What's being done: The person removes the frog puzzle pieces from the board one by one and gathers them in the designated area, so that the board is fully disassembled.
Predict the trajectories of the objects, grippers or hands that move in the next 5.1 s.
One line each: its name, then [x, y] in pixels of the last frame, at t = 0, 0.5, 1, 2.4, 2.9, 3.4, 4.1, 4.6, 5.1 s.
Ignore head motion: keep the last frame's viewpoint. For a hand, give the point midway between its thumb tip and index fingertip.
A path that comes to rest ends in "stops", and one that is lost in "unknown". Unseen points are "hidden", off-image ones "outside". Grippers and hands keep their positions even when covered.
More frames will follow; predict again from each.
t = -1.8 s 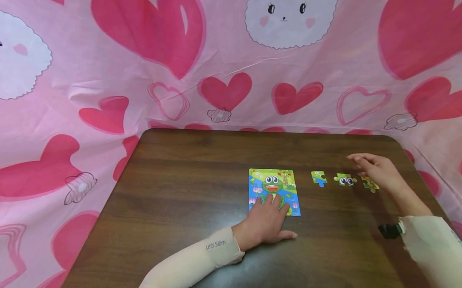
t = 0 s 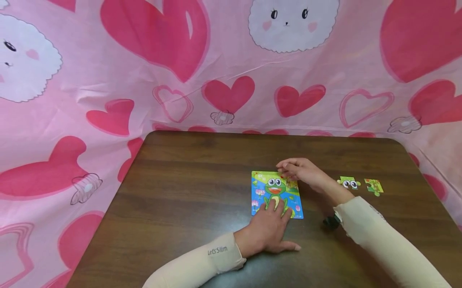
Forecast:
blue puzzle piece with pink lotus: [260, 193] [260, 193] [260, 193] [261, 190] [269, 186] [298, 177] [317, 178] [329, 188] [330, 199]
right hand: [281, 167] [265, 171] [255, 175] [259, 188] [265, 180] [295, 169] [315, 169] [328, 178] [328, 191]

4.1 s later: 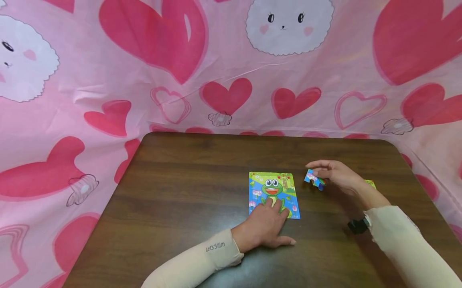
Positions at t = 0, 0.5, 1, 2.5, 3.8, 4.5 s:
blue puzzle piece with pink lotus: [313, 178] [325, 188] [326, 199] [323, 203] stops
right hand: [311, 169] [324, 179] [324, 191] [328, 185] [301, 170] [282, 172]

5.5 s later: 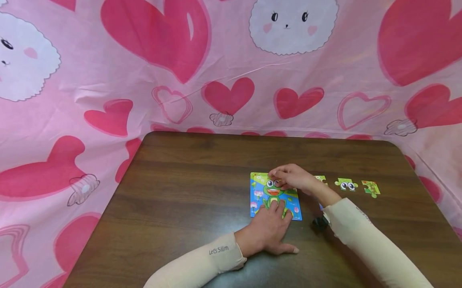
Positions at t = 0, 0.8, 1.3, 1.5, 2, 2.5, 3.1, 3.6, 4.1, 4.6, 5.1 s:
puzzle piece with frog's mouth: [274, 193] [274, 193] [273, 192] [273, 192] [272, 192] [273, 189] [284, 185] [299, 184] [326, 187] [351, 198] [358, 204]
right hand: [272, 176] [271, 179] [270, 181] [270, 183] [266, 184] [268, 181] [279, 174] [296, 171] [322, 174] [345, 184] [351, 190]

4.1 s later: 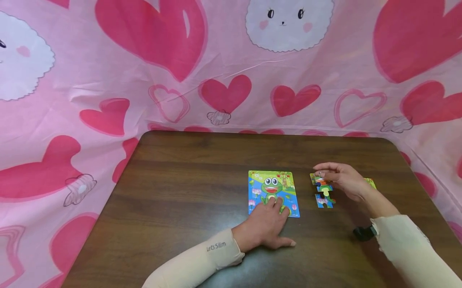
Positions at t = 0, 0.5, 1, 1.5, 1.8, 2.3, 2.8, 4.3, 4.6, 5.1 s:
puzzle piece with frog's mouth: [323, 184] [348, 194] [355, 201] stops
left hand: [293, 230] [293, 230] [293, 230] [293, 230] [293, 230] [293, 230] [293, 228] [265, 198] [265, 201] [267, 203]
right hand: [319, 171] [342, 180] [348, 187] [350, 187] [353, 188] [358, 187] [362, 184] [325, 177] [304, 176] [290, 178]

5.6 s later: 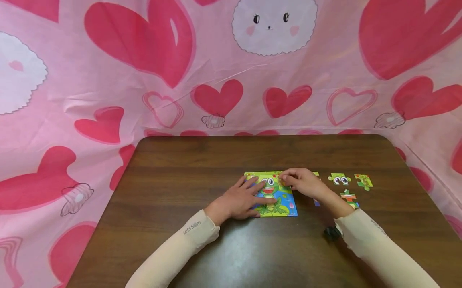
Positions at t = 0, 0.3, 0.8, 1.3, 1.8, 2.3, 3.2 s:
blue puzzle piece with green edge: [284, 192] [284, 192] [284, 192] [284, 192] [285, 191] [283, 192] [295, 186]
left hand: [269, 211] [273, 218] [279, 226] stops
right hand: [281, 179] [281, 178] [280, 178] [282, 179] [281, 184] [279, 187] [292, 177]

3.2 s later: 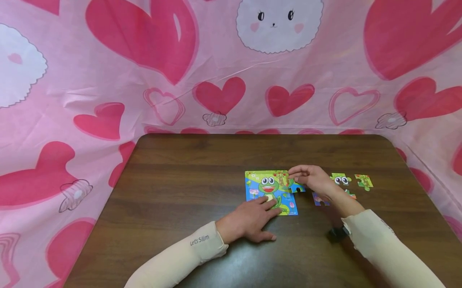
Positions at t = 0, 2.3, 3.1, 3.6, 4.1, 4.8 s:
blue puzzle piece with green edge: [296, 186] [372, 204] stops
left hand: [280, 227] [279, 226] [279, 221] [288, 233] [293, 236] [293, 235]
right hand: [293, 176] [376, 189] [361, 178] [340, 175] [305, 171] [269, 178]

